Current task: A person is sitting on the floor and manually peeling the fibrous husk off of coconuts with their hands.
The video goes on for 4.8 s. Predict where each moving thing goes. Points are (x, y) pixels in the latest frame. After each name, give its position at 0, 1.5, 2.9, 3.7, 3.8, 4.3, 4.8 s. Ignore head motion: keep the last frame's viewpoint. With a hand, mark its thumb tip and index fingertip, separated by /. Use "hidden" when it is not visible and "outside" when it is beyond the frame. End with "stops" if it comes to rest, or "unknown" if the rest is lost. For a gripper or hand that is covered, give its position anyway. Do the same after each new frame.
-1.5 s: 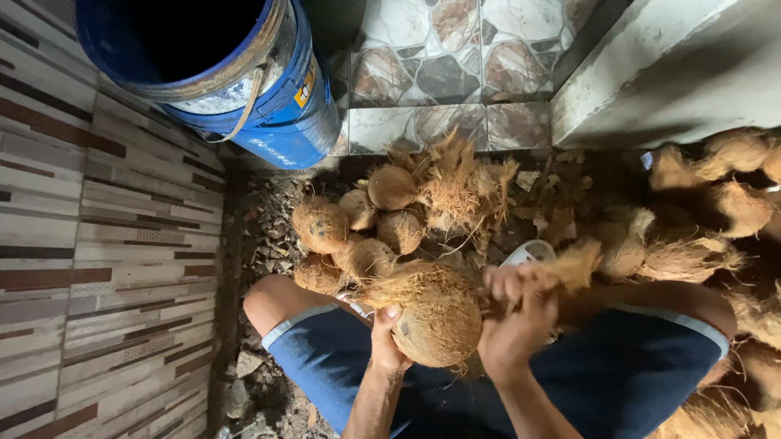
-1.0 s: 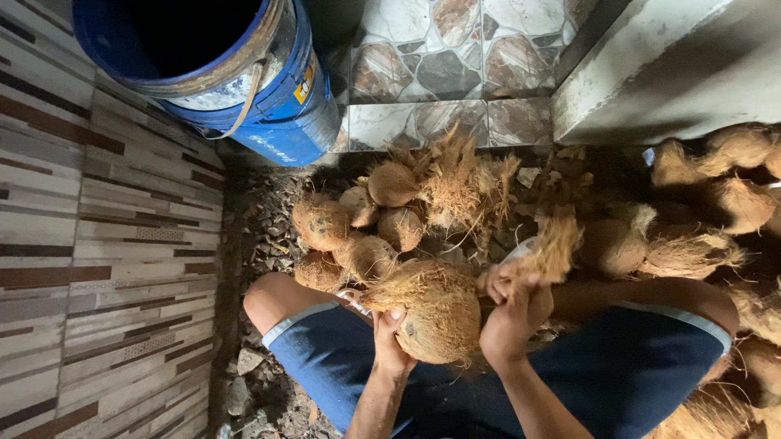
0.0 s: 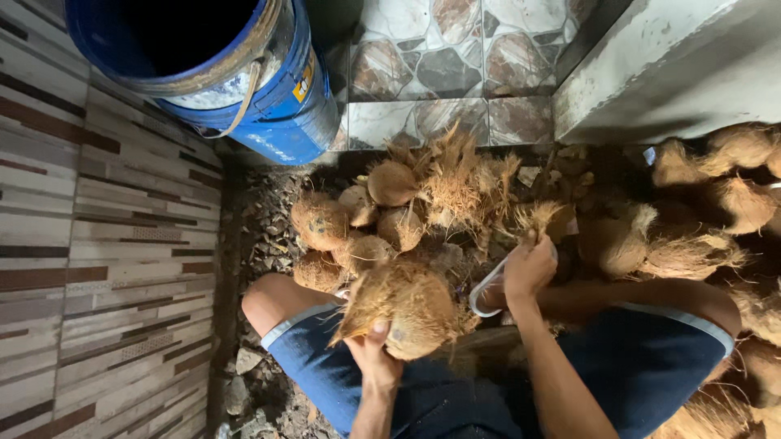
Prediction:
partly husked brown coconut: (408, 310) hidden hidden (442, 290) (447, 299) (461, 328) (457, 331)
thick tuft of coconut husk fibers: (537, 224) (484, 163) (487, 164) hidden hidden hidden hidden
right hand: (531, 237)/(530, 248) (474, 187)/(488, 164) (432, 181)/(466, 164) (458, 325)/(467, 268) (449, 341)/(473, 275) (466, 342)/(468, 299) (456, 327)/(450, 312)

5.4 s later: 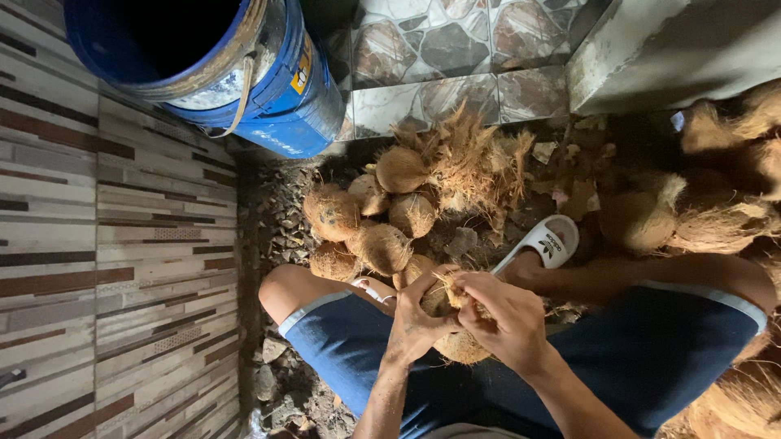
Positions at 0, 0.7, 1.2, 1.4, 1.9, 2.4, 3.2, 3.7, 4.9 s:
partly husked brown coconut: (460, 318) (460, 315) (459, 310) (461, 311) (460, 307) (454, 304) (458, 304) (460, 293) (465, 299)
left hand: (472, 319)/(465, 276) (477, 313)/(460, 287) (473, 309)/(451, 276) (484, 303)/(461, 264) (464, 295)/(454, 280) (453, 297)/(439, 265) (458, 283)/(448, 286) (476, 306)/(444, 255) (481, 307)/(451, 262)
right hand: (465, 301)/(461, 291) (468, 283)/(460, 279) (458, 287)/(455, 276) (470, 273)/(464, 273) (465, 273)/(454, 281) (463, 285)/(444, 295) (457, 289)/(448, 285) (501, 305)/(482, 316) (526, 280)/(508, 311)

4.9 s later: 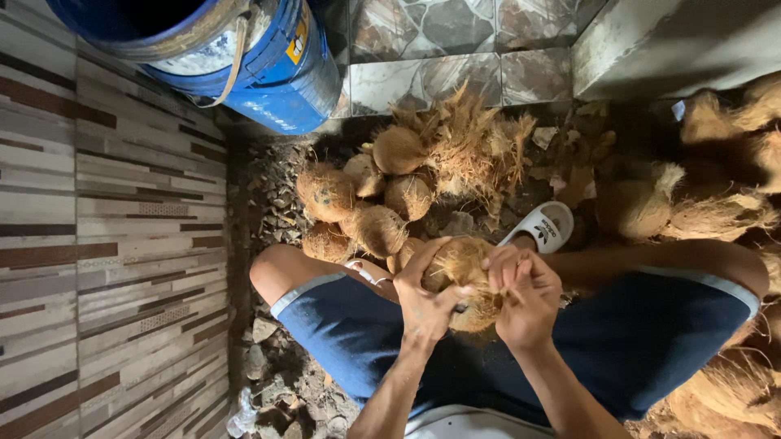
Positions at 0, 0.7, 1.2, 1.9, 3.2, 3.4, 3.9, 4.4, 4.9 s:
partly husked brown coconut: (465, 284) (461, 281) (460, 286) (469, 291) (464, 291) (469, 295) (471, 291) (476, 296) (480, 302)
long tuft of coconut husk fibers: hidden hidden (472, 259) (493, 268) (474, 255) (469, 264) (493, 272) (477, 266) (488, 266)
left hand: (482, 293)/(451, 246) (483, 277)/(455, 258) (466, 270)/(437, 284) (484, 287)/(455, 258) (469, 268)/(450, 277) (478, 277)/(456, 277) (482, 292)/(459, 252) (475, 283)/(464, 260) (476, 289)/(467, 263)
right hand: (528, 266)/(508, 297) (500, 254)/(476, 276) (464, 265)/(468, 262) (519, 246)/(501, 272) (477, 268)/(464, 256) (503, 257)/(480, 275) (540, 245)/(534, 266) (523, 270)/(494, 284) (566, 248)/(549, 267)

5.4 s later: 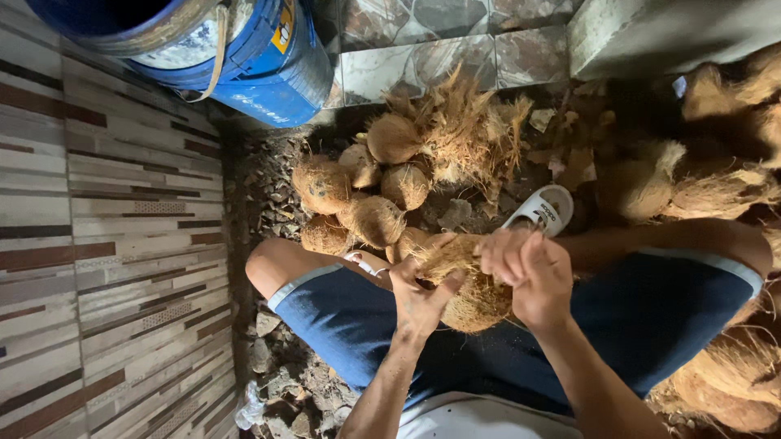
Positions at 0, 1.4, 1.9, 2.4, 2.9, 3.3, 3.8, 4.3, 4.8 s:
partly husked brown coconut: (470, 287) (452, 274) (448, 264) (426, 264) (452, 248) (426, 253) (431, 261) (435, 251) (430, 254)
long tuft of coconut husk fibers: (473, 250) (506, 215) (579, 229) (518, 188) (567, 174) (531, 163) (509, 192) (568, 181) (469, 178)
left hand: (468, 275)/(457, 244) (425, 251)/(407, 256) (409, 249)/(397, 259) (399, 243)/(395, 241) (428, 239)/(413, 238) (387, 238)/(389, 241) (393, 224)/(422, 224) (400, 224)/(421, 222) (387, 218)/(419, 219)
right hand: (545, 237)/(521, 285) (498, 230)/(476, 238) (559, 227)/(537, 266) (500, 205)/(495, 185) (564, 164)/(543, 172) (518, 174)/(504, 175) (505, 216)/(485, 239) (540, 195)/(539, 186) (500, 203)/(479, 216)

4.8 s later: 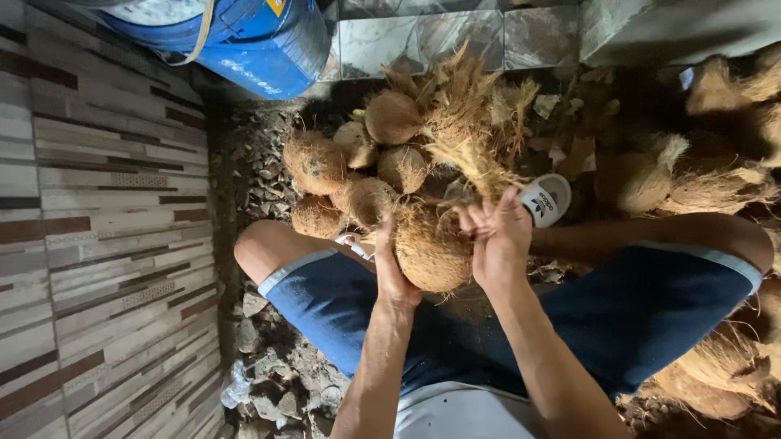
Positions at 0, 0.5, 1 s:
partly husked brown coconut: (433, 245) (436, 236) (370, 218)
long tuft of coconut husk fibers: (481, 168) (545, 170) (542, 178)
left hand: (392, 206)/(422, 207) (397, 216)/(421, 201) (325, 214)/(343, 195)
right hand: (512, 197)/(488, 209) (561, 212)/(524, 219) (558, 223)/(534, 233)

